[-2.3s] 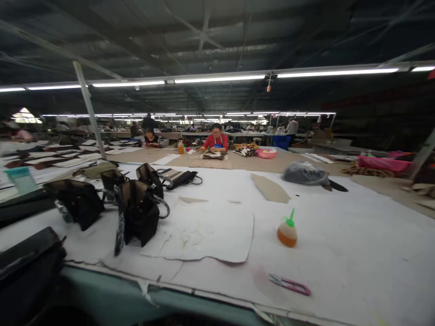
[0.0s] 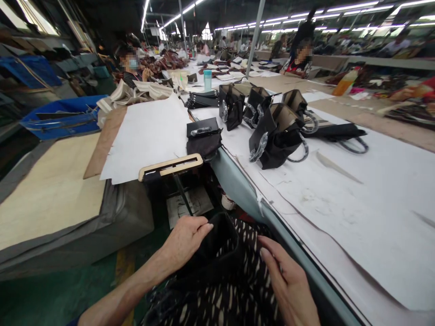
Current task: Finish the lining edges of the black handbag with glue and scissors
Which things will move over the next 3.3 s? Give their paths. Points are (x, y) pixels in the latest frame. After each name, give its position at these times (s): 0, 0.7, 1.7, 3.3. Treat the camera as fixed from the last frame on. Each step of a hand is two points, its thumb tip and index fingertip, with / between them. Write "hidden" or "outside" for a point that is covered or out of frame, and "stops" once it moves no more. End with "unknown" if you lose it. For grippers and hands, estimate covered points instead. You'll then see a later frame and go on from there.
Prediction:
black handbag: (204, 263) (223, 267) (221, 262) hidden
left hand: (210, 224)/(199, 238) (222, 235)/(213, 251) (212, 240)/(212, 241) unknown
right hand: (265, 250)/(260, 239) (249, 234)/(249, 244) (242, 230)/(245, 240) unknown

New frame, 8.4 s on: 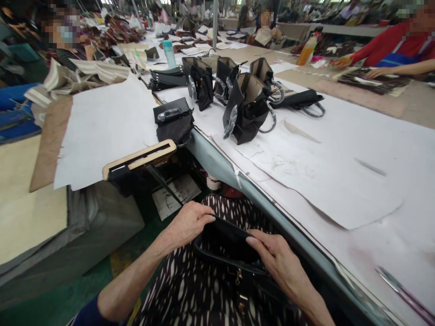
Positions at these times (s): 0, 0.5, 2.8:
right hand: (252, 236)/(245, 242) (229, 226)/(230, 236) unknown

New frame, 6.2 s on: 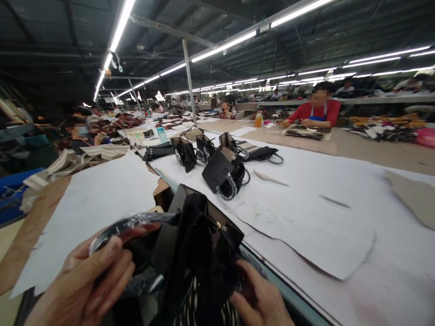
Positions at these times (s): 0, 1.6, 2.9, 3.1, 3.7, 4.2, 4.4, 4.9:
black handbag: (190, 258) outside outside (207, 325) outside outside (209, 310) (210, 302)
right hand: (233, 290)/(237, 265) (204, 304)/(201, 306) (192, 307)/(192, 305) unknown

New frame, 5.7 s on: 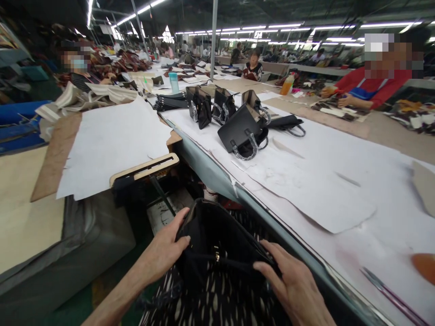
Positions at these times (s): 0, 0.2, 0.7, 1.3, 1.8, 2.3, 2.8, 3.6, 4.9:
black handbag: (221, 244) (225, 247) (232, 248) (231, 250) (231, 251) (232, 246) (232, 247) (235, 246) (239, 243)
left hand: (187, 238)/(190, 209) (188, 244)/(194, 209) (202, 245)/(205, 215) (214, 236)/(231, 240) (215, 238)/(210, 244) (211, 221)/(221, 217) (212, 219)/(214, 217) (222, 213)/(221, 216) (223, 211)/(220, 215)
right hand: (260, 262)/(259, 243) (262, 265)/(264, 242) (264, 255)/(258, 245) (261, 261)/(257, 249) (261, 257)/(258, 245) (262, 248)/(259, 241) (262, 251)/(258, 242) (268, 246)/(261, 237) (266, 237)/(260, 240)

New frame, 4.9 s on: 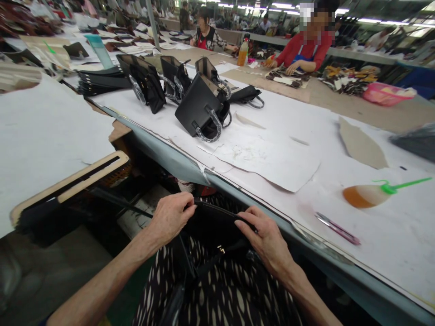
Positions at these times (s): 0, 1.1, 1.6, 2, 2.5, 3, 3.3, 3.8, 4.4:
black handbag: (214, 235) (210, 236) (209, 235) (203, 238) (202, 240) (201, 243) (199, 241) (198, 247) (215, 251)
left hand: (191, 206)/(190, 212) (192, 204)/(190, 210) (192, 204)/(190, 210) (192, 204)/(189, 210) (192, 205)/(190, 210) (183, 210)/(190, 200) (182, 214)/(189, 205) (167, 214)/(185, 208) (196, 216)/(202, 210)
right hand: (240, 220)/(234, 223) (233, 213)/(230, 219) (220, 206)/(221, 214) (209, 203)/(212, 209) (203, 202)/(207, 206) (203, 204)/(207, 208) (203, 204)/(208, 209) (210, 211)/(215, 218) (225, 215)/(230, 224)

